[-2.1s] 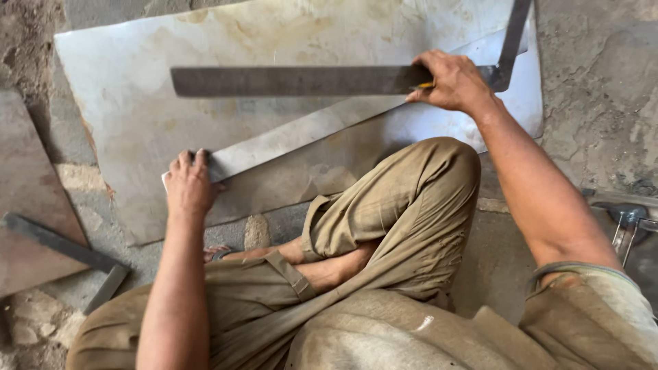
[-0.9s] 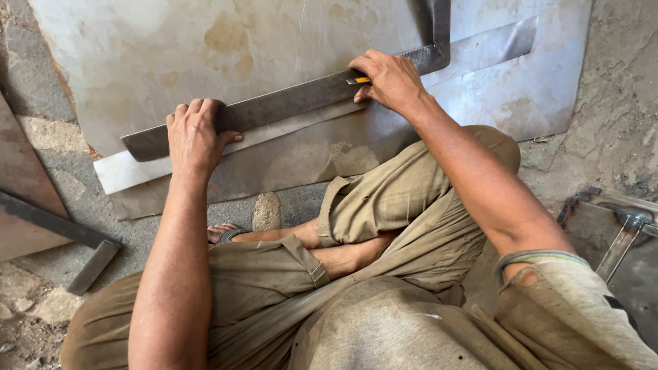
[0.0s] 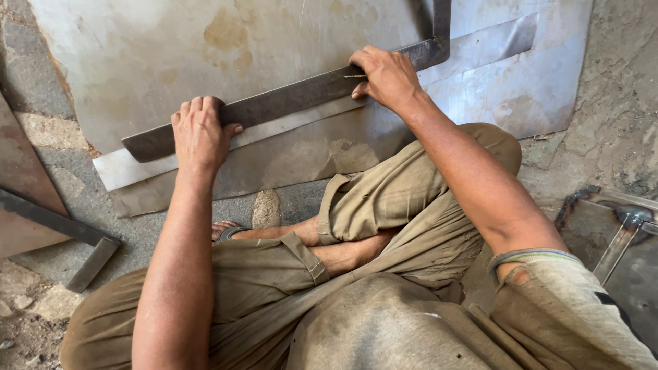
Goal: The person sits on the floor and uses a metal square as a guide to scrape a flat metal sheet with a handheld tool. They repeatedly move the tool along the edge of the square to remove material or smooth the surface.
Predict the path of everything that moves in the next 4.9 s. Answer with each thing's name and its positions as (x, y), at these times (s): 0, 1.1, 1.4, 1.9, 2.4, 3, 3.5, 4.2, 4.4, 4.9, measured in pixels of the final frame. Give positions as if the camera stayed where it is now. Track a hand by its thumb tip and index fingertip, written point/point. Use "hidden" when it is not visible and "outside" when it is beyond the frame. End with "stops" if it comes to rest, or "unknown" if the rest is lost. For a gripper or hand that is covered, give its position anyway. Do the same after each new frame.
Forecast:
small yellow-handled blade tool: (356, 76) (287, 163) (273, 126) (356, 73) (376, 65) (347, 88) (310, 118) (312, 117) (310, 117) (315, 133)
left hand: (242, 127)/(218, 107) (235, 129)/(212, 110) (233, 129)/(210, 110) (236, 130)/(212, 110) (250, 126)/(226, 110) (251, 125)/(228, 107) (255, 123)/(231, 105) stops
right hand: (352, 93)/(355, 65) (294, 149)/(293, 150) (280, 133)/(276, 121) (357, 100)/(359, 63) (379, 84)/(380, 57) (348, 97)/(348, 76) (314, 126)/(313, 114) (316, 126)/(315, 114) (314, 124)/(313, 113) (318, 134)/(319, 134)

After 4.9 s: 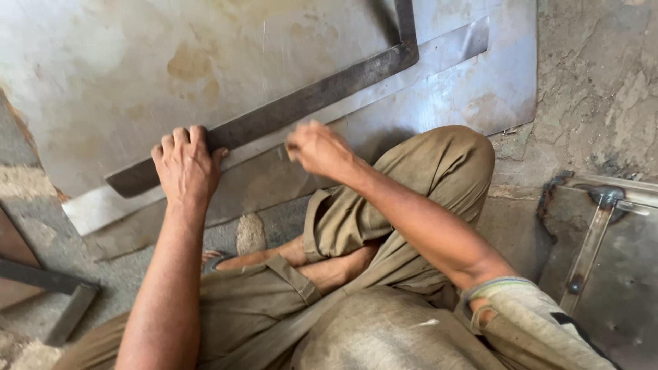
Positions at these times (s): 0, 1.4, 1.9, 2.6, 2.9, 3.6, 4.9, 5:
dark L-shaped metal square: (288, 109) (286, 110) (285, 110) (288, 109) (291, 108) (294, 108) (309, 101) (306, 101)
small yellow-handled blade tool: (287, 152) (285, 133) (287, 135) (298, 129) (297, 132) (308, 175) (347, 139) (342, 125)
left hand: (226, 151)/(197, 136) (226, 151)/(198, 136) (224, 153)/(197, 137) (227, 151)/(200, 136) (228, 153)/(202, 139) (231, 151)/(205, 134) (246, 143)/(219, 129) (245, 144)/(218, 130)
right hand: (289, 153)/(291, 152) (296, 135)/(296, 136) (292, 142)/(290, 132) (302, 136)/(300, 125) (308, 136)/(306, 133) (316, 177)/(312, 172) (361, 138)/(358, 138) (347, 129)/(347, 122)

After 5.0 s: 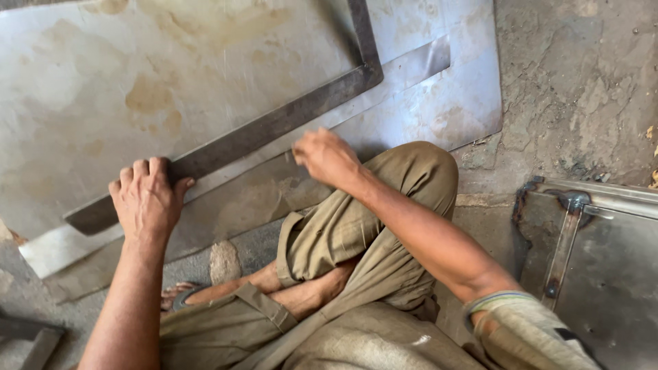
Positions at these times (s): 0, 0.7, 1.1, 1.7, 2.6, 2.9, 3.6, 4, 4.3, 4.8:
dark L-shaped metal square: (255, 133) (256, 132) (257, 133) (257, 132) (388, 51) (379, 96) (250, 140) (245, 142) (248, 139) (243, 137)
long silver metal strip: (245, 162) (245, 162) (245, 162) (245, 162) (272, 137) (216, 163) (188, 183) stops
small yellow-handled blade tool: (293, 155) (300, 138) (295, 136) (304, 151) (452, 70) (415, 92) (270, 129) (265, 126) (263, 119) (226, 170)
left hand: (192, 181)/(162, 169) (191, 180)/(161, 165) (193, 180)/(164, 166) (191, 182)/(161, 168) (207, 213)/(174, 173) (138, 241)/(105, 198) (163, 191)/(138, 163) stops
right hand: (299, 159)/(299, 151) (304, 144)/(302, 132) (306, 139)/(300, 135) (307, 150)/(309, 150) (433, 98)/(444, 61) (405, 117)/(409, 82) (275, 147)/(265, 118) (271, 147)/(262, 118) (270, 143)/(265, 118) (231, 177)/(226, 164)

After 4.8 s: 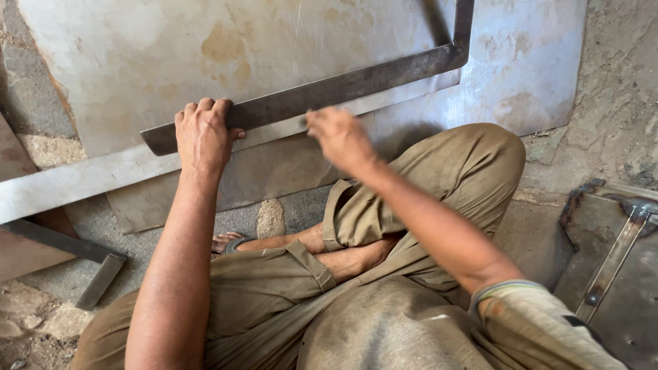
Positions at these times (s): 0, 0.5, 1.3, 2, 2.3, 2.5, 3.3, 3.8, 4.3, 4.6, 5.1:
dark L-shaped metal square: (327, 91) (318, 91) (320, 91) (336, 90) (344, 87) stops
small yellow-handled blade tool: (306, 122) (280, 126) (280, 125) (383, 68) (386, 65) (386, 65) (325, 121) (316, 115) (319, 117) (316, 122) (329, 113)
left hand: (244, 134)/(228, 105) (239, 132)/(223, 106) (240, 132)/(222, 106) (251, 131)/(232, 103) (257, 131)/(238, 100) stops
right hand: (310, 130)/(308, 116) (288, 133)/(286, 123) (286, 132)/(285, 121) (381, 96)/(384, 61) (385, 92)/(387, 59) (385, 93)/(387, 60) (331, 127)/(330, 115) (321, 121)/(320, 113) (324, 125)/(324, 115) (327, 126)/(322, 124) (333, 122)/(332, 110)

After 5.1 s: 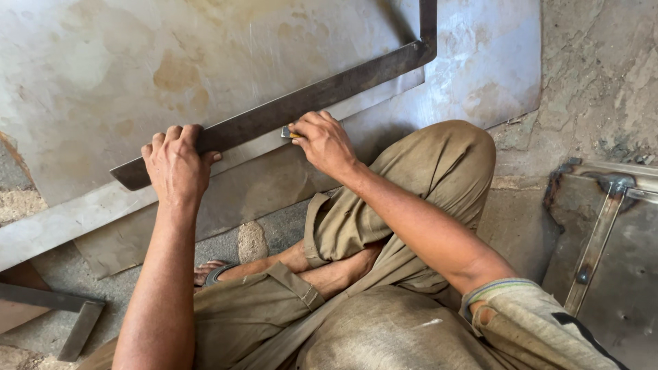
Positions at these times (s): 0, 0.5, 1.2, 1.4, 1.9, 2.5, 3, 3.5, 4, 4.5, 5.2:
dark L-shaped metal square: (302, 102) (302, 103) (303, 101) (303, 101) (311, 97) (331, 97) (319, 98) (314, 97) stops
small yellow-handled blade tool: (289, 133) (291, 151) (298, 148) (316, 137) (351, 73) (363, 74) (307, 129) (308, 126) (305, 125) (305, 129) (343, 118)
left hand: (220, 156)/(197, 131) (219, 158)/(197, 135) (220, 156)/(196, 131) (221, 156)/(199, 131) (226, 153)/(202, 127) (278, 132)/(263, 108) (270, 130)/(253, 110) (267, 130)/(249, 108) (266, 130)/(248, 108) (264, 129)/(248, 110) (272, 130)/(254, 108)
right hand: (294, 140)/(292, 128) (302, 156)/(300, 155) (300, 160)/(301, 149) (316, 147)/(316, 131) (359, 93)/(354, 62) (371, 91)/(369, 69) (315, 136)/(310, 126) (316, 131)/(312, 123) (313, 131)/(310, 123) (314, 133)/(309, 123) (350, 126)/(348, 114)

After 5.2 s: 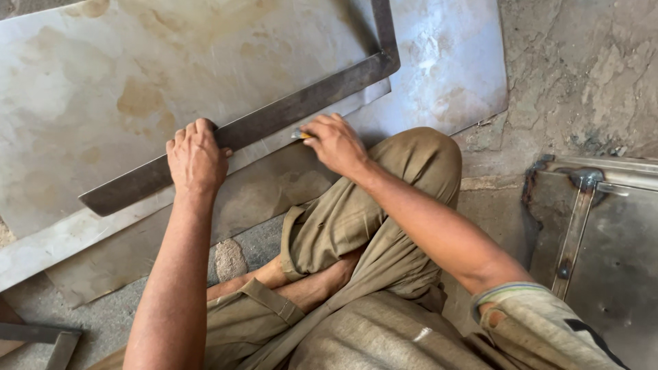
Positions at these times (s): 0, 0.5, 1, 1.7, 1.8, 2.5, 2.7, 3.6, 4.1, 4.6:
dark L-shaped metal square: (270, 119) (275, 117) (276, 116) (280, 115) (281, 114) (281, 114) (280, 114) (290, 112) stops
small yellow-handled blade tool: (300, 135) (296, 132) (294, 133) (296, 135) (297, 136) (296, 134) (296, 134) (295, 136) (297, 135) (331, 82)
left hand: (231, 151)/(210, 131) (234, 148)/(213, 129) (233, 148)/(214, 129) (235, 150)/(214, 130) (235, 150)/(215, 130) (234, 149)/(214, 130) (234, 150)/(214, 129) (243, 146)/(224, 124) stops
right hand: (308, 142)/(305, 131) (304, 138)/(300, 126) (301, 139)/(297, 129) (304, 140)/(300, 131) (305, 141)/(301, 131) (304, 140)/(301, 131) (303, 139)/(300, 131) (303, 140)/(299, 131) (305, 141)/(302, 132) (340, 103)/(334, 75)

